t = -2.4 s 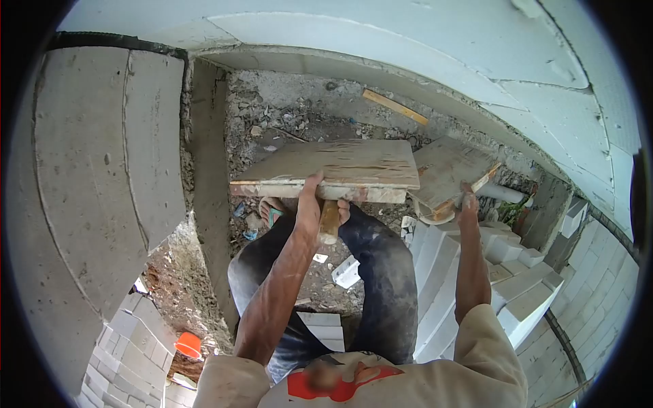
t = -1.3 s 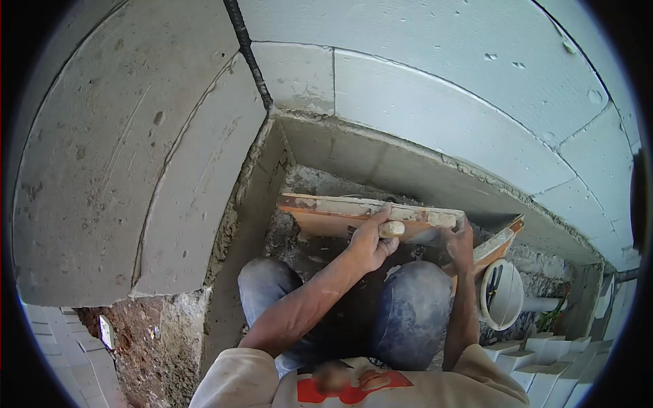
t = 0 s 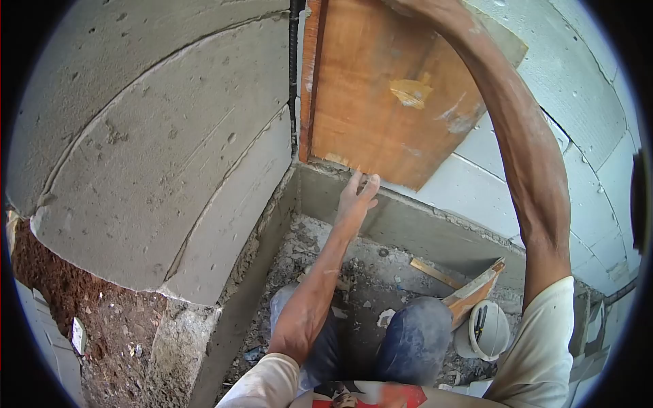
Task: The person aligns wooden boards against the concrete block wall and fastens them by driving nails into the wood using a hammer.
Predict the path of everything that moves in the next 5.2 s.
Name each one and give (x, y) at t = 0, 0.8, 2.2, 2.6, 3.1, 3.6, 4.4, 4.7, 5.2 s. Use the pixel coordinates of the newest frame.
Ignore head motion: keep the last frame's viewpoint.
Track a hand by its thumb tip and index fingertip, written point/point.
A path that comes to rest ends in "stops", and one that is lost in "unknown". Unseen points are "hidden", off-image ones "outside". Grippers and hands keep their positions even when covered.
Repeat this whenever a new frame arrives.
plywood board with yellow patch and dark batten: (393, 90) (363, 102) (371, 185) (390, 170) (389, 161) (368, 94) (390, 170) (387, 169) (365, 166)
plywood board with cement-crusted edges: (474, 291) (474, 291) (474, 291) (474, 291) (459, 296) (428, 266) (414, 273) stops
left hand: (377, 176)/(365, 170) (388, 190)/(355, 148) (358, 183)/(377, 144) (375, 178)/(386, 151) (375, 176)/(386, 147) (375, 180)/(379, 138) (387, 182)/(381, 146) (383, 182)/(380, 147) (364, 172)/(357, 144)
right hand: outside (323, 26)/(319, 15) (374, 312)/(374, 309) (429, 328)/(430, 321) (475, 288)/(467, 279) (444, 254)/(448, 236) (486, 325)/(494, 321) (473, 329)/(483, 326) (474, 321)/(475, 319)

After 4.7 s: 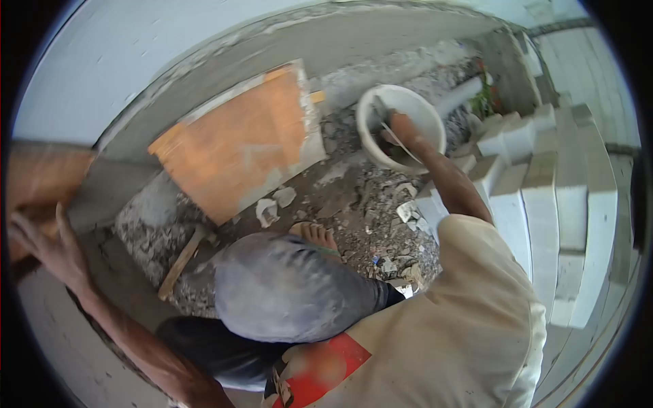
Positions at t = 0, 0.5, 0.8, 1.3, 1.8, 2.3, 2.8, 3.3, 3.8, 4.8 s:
black-handled pincers: (382, 112) (372, 158) (331, 199) (346, 207) (346, 207) (346, 207) (346, 207) hidden hidden hidden
metal nail: hidden hidden hidden hidden hidden (393, 113) (388, 117) (310, 74) hidden hidden
right hand: (382, 132)/(392, 119) (361, 170)/(363, 160) (336, 207)/(347, 190) (376, 124)/(379, 122) (383, 128)/(384, 126) (389, 110)/(388, 112) (388, 112)/(388, 115) (334, 54)/(330, 41) unknown

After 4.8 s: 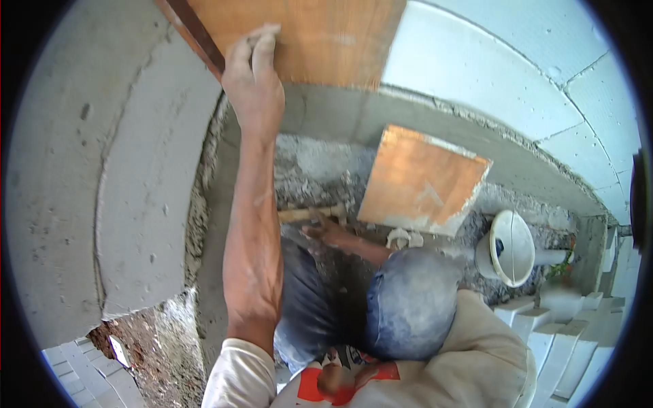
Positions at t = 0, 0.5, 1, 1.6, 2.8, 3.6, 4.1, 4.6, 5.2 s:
plywood board with yellow patch and dark batten: (301, 31) outside outside outside outside outside outside outside outside
claw hammer with wooden handle: (309, 214) (303, 227) (360, 193) (435, 137) (425, 89) (295, 13) outside (335, 25) (346, 26)
metal nail: (273, 31) (277, 32) (267, 30) (270, 36) (264, 28) (265, 22) (267, 18) (272, 18) (272, 23)
left hand: (268, 37)/(272, 30) (259, 31)/(263, 29) (256, 34)/(259, 33) (265, 38)/(265, 35) (255, 34)/(257, 32) (266, 28)/(264, 27) (267, 24)/(263, 21) (269, 27)/(264, 26) (294, 36)/(232, 30)
right hand: (302, 228)/(307, 211) (319, 205)/(316, 210) (363, 209)/(355, 199) (444, 141)/(410, 151) (423, 121)/(420, 125) (335, 80)/(339, 35) (317, 42)/outside (316, 87)/(332, 41) (311, 68)/(345, 40)

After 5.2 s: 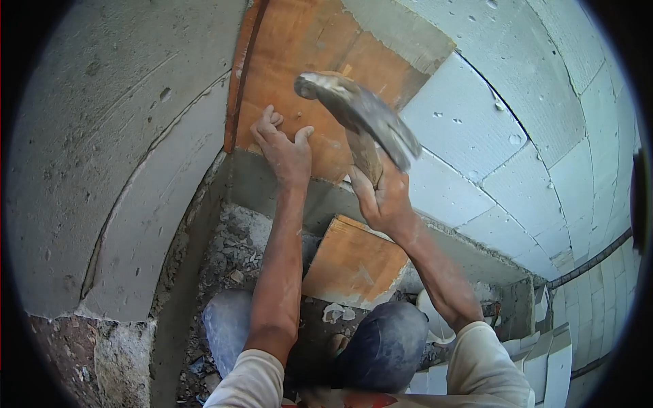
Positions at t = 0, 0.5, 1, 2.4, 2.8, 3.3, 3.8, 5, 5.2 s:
claw hammer with wooden handle: (361, 143) (322, 277) hidden (306, 311) (306, 311) (306, 311) hidden (424, 122) (442, 58)
metal nail: hidden hidden hidden hidden (455, 278) (371, 247) (329, 188) outside (352, 2)
left hand: (306, 130)/(270, 106) (271, 129)/(265, 115) (296, 136)/(291, 126) (261, 157)/(257, 147) (328, 178)/(324, 170) (368, 237)/(369, 237) (332, 181)/(331, 185) (345, 3)/(341, 2) (349, 5)/(345, 3)
right hand: (343, 163)/(357, 151) (326, 293)/(329, 286) (370, 331)/(368, 327) (427, 309)/(426, 310) (455, 281)/(455, 277) (374, 251)/(375, 245) (315, 260)/(313, 248) (454, 181)/(470, 141) (472, 124)/(503, 82)

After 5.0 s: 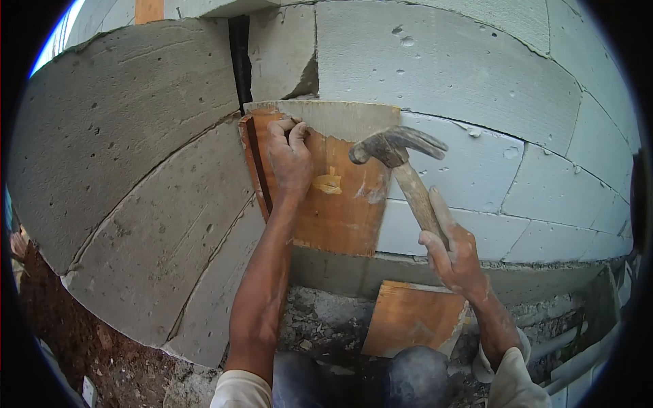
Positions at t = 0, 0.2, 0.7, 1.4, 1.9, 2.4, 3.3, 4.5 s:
claw hammer with wooden handle: (410, 186) (383, 134) (367, 84) (341, 117) (381, 79) (346, 142) hidden hidden
metal nail: (297, 121) (303, 123) (307, 117) (305, 124) (309, 129) hidden hidden hidden
left hand: (299, 125)/(297, 126) (302, 126)/(298, 127) (306, 122)/(302, 121) (306, 127)/(303, 127) (316, 137)/(305, 126) (325, 158)/(284, 123) (331, 316)/(333, 311) (370, 309)/(361, 306)
right hand: (429, 236)/(434, 195) (405, 192)/(411, 141) (391, 153)/(387, 92) (389, 164)/(370, 112) (398, 146)/(394, 85) (382, 173)/(382, 125) (440, 366)/(439, 363) (513, 326)/(508, 324)

